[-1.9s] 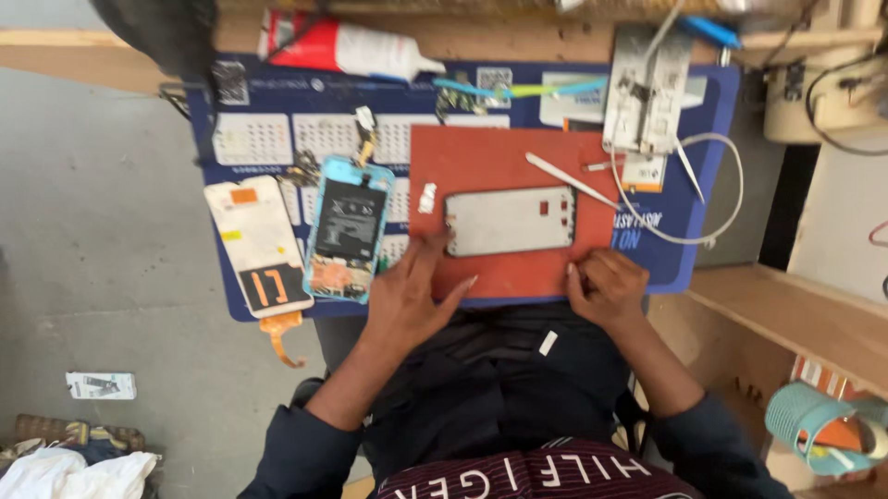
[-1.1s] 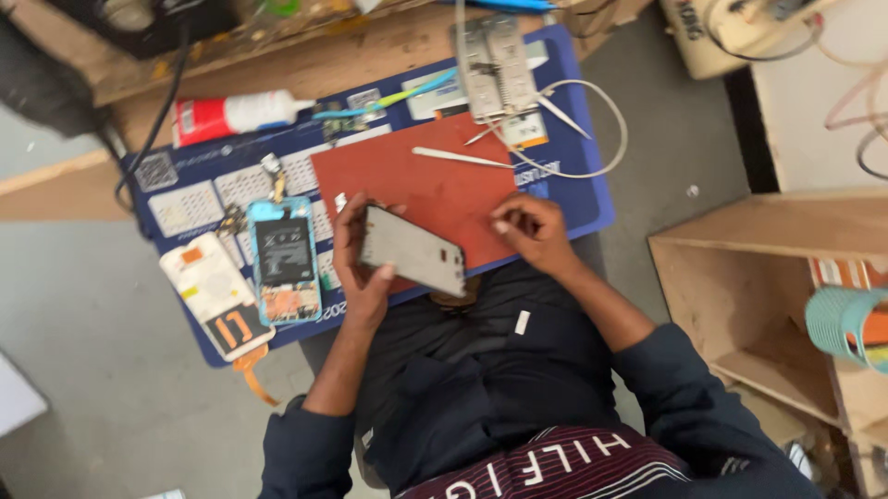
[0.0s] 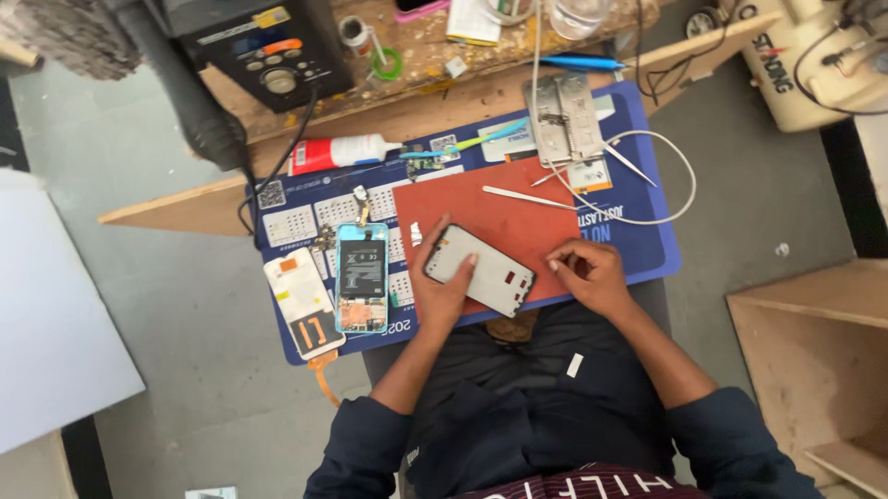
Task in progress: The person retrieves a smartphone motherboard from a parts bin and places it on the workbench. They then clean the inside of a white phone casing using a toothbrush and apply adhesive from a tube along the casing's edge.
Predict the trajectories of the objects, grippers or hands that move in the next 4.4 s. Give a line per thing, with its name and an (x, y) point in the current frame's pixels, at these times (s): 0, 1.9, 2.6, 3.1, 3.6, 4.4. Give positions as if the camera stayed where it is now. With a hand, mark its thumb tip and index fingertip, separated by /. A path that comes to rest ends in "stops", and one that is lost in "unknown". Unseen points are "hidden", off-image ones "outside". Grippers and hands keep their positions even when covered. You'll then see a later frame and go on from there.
white phone casing with black rim: (480, 270) (443, 242) stops
clear plastic parts bin: hidden hidden hidden outside (152, 267) (493, 288)
black phone cover with motherboard and circuit boards: hidden hidden hidden hidden (247, 271) (548, 306)
right hand: (550, 261)/(550, 257) (562, 256)/(561, 248) (559, 254)/(556, 247) (557, 255)/(555, 247) (591, 268)/(585, 260) (556, 306)/(565, 253)

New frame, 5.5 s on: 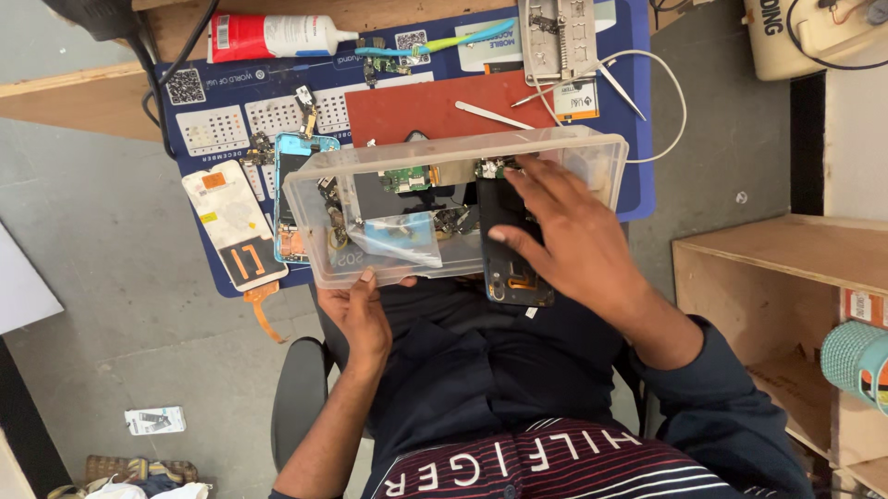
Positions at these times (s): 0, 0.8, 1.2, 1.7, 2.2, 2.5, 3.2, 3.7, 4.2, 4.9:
black phone cover with motherboard and circuit boards: (516, 233) (509, 241) (507, 245) (499, 262) (497, 264) (497, 265) (494, 257) (514, 261) (557, 250) (631, 224)
left hand: (367, 273)/(344, 246) (369, 271)/(347, 244) (369, 270)/(352, 244) (368, 272)/(354, 248) (367, 273)/(352, 248) (368, 271)/(352, 248) (367, 273)/(351, 247) (366, 271)/(346, 245) (366, 269)/(350, 245) (351, 279)/(327, 239)
right hand: (497, 235)/(514, 171) (473, 268)/(485, 200) (471, 267)/(487, 211) (459, 300)/(489, 239) (467, 297)/(484, 238) (467, 302)/(478, 240) (473, 292)/(477, 249) (500, 298)/(497, 272) (529, 292)/(534, 280) (591, 267)/(598, 255)

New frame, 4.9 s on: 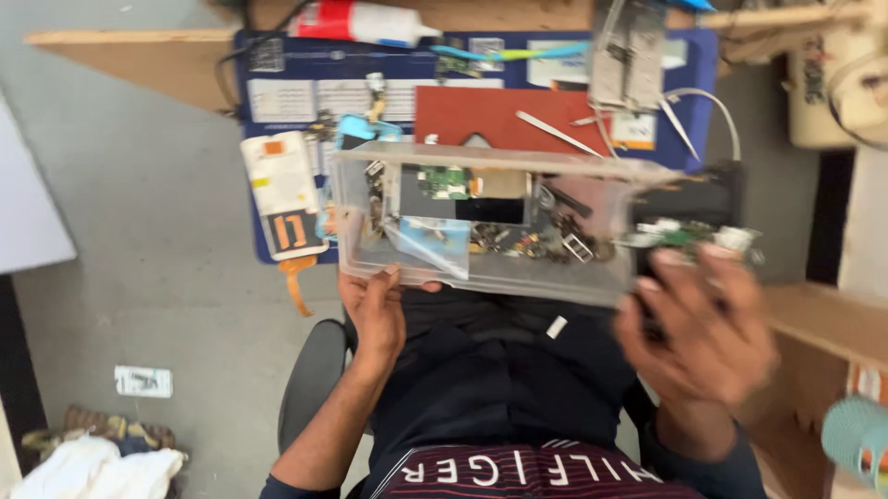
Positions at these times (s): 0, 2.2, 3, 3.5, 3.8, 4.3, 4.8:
black phone cover with motherboard and circuit boards: (685, 256) (653, 192) (559, 182) (529, 208) (526, 218) (525, 221) (514, 231)
right hand: (636, 293)/(647, 281) (627, 234)/(635, 210) (528, 228)/(538, 212) (581, 232)/(585, 193) (562, 244)/(559, 210) (558, 248)/(555, 213) (545, 257)/(545, 221)

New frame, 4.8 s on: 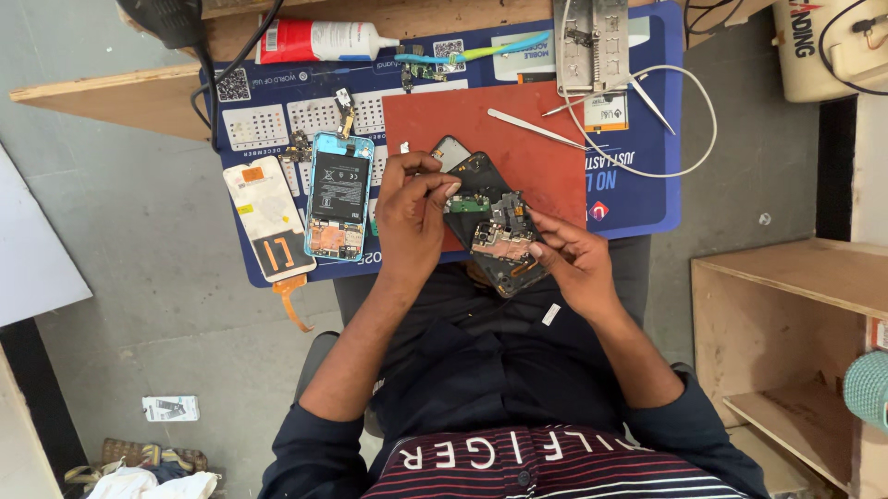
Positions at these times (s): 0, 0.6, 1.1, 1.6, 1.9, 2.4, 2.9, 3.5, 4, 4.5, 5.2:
white phone casing with black rim: (452, 155) (452, 155) (452, 155) (452, 155) (452, 155) (451, 201) (434, 214) (436, 203) (459, 216) (461, 213) (473, 208)
black phone cover with motherboard and circuit boards: (497, 225) (536, 200) (499, 132) (465, 109) stops
left hand: (456, 184)/(454, 178) (416, 179)/(414, 165) (466, 240)/(469, 225) (464, 248)/(469, 236) (462, 255)/(473, 241) (446, 233)/(457, 220) (412, 210)/(422, 169) (446, 223)/(427, 178) (456, 235)/(437, 180) (456, 230)/(433, 171) (466, 270)/(474, 251)
right hand: (532, 246)/(529, 211) (577, 221)/(578, 192) (536, 134)/(524, 107) (519, 94)/(489, 70) (508, 84)/(485, 67) (502, 235)/(526, 202) (495, 243)/(495, 243) (502, 241)/(520, 198) (498, 244)/(497, 216) (505, 236)/(498, 214) (514, 237)/(498, 214)

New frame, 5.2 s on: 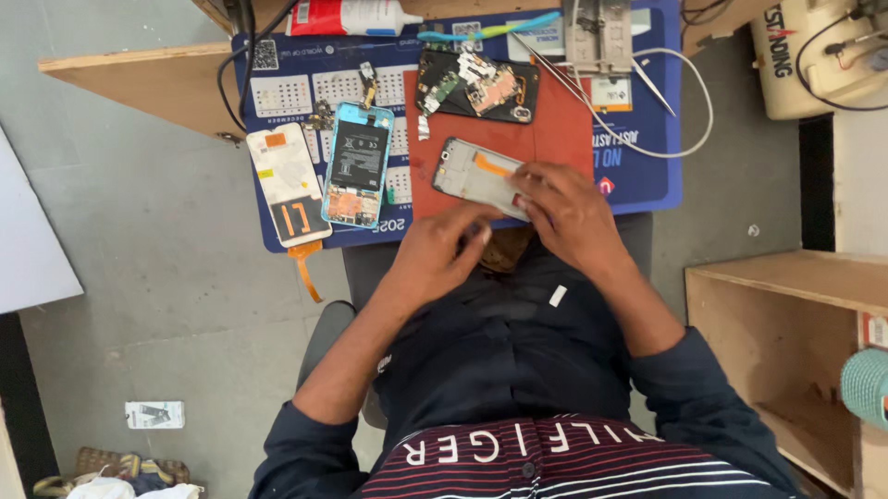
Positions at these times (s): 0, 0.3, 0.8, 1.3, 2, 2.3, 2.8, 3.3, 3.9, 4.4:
white phone casing with black rim: (487, 179) (494, 181) (494, 181) (494, 181) (494, 181) (494, 181) (492, 179) (449, 171) (396, 274) (397, 283)
left hand: (480, 238)/(488, 218) (487, 361)/(471, 345) (518, 351)/(505, 351) (529, 424)/(545, 393) (519, 359)/(527, 352) (502, 392)/(515, 371) (420, 292)/(424, 282) (413, 219)/(376, 164) (329, 291)/(373, 220) (329, 296)/(380, 232)
right hand: (526, 207)/(512, 183) (540, 330)/(526, 302) (543, 375)/(534, 346) (545, 436)/(535, 416) (573, 366)/(576, 359) (571, 380)/(568, 359) (519, 228)/(527, 195) (482, 215)/(463, 167) (472, 243)/(402, 267) (475, 255)/(403, 276)

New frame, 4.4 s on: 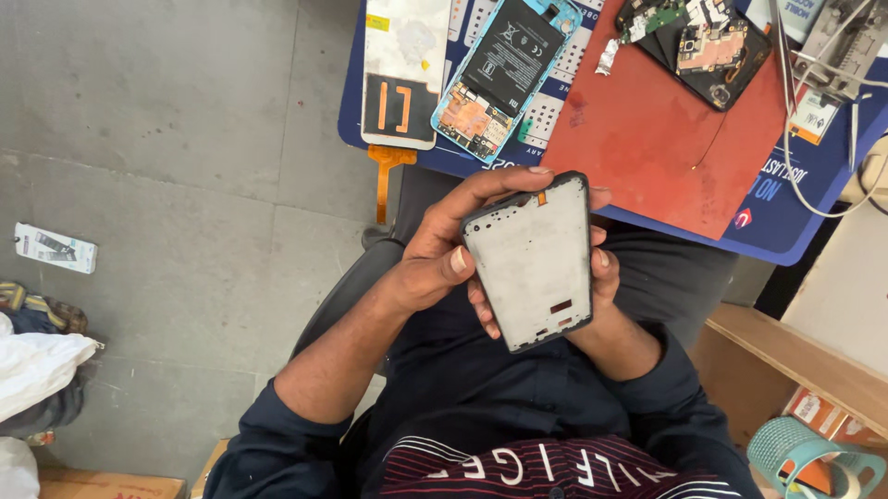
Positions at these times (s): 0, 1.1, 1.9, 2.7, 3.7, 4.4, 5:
white phone casing with black rim: (531, 262) (563, 282) (556, 287) (552, 295) (544, 330) stops
long silver tweezers: (783, 55) (783, 55) hidden hidden (767, 259) (706, 321) (694, 318)
left hand: (463, 257)/(534, 187) (534, 318)/(554, 202) (542, 323)/(549, 203) (532, 305)/(552, 202) (484, 298)/(574, 227) (484, 311)/(566, 236) (484, 318)/(556, 240)
right hand: (609, 253)/(488, 235) (590, 245)/(608, 243) (576, 252)/(593, 239) (705, 157)/(719, 164) (702, 228)/(715, 220) (587, 294)/(628, 281) (577, 291)/(619, 276)

